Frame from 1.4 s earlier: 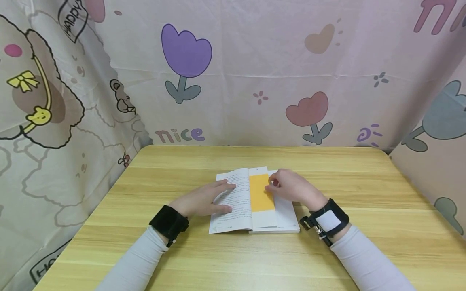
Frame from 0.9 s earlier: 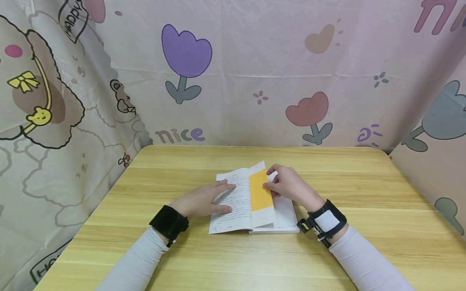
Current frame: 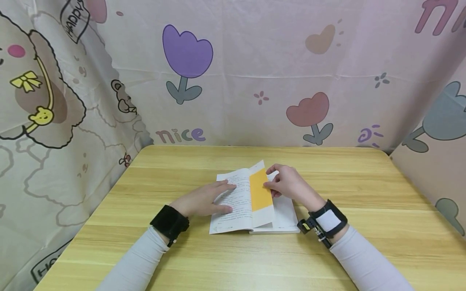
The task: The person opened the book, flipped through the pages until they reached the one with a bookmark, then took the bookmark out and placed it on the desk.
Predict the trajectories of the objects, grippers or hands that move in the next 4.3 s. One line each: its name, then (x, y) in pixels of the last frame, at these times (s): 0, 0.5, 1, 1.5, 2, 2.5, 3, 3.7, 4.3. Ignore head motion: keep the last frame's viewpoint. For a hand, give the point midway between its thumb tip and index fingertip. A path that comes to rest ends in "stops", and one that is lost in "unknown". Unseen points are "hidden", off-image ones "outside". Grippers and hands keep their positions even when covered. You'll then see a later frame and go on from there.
yellow and white bookmark: (261, 192) (273, 183) (286, 174) (298, 173) (303, 179) (302, 184) stops
right hand: (262, 181) (275, 169) (286, 163) (298, 161) (302, 169) (304, 177) (304, 181) (303, 181) unknown

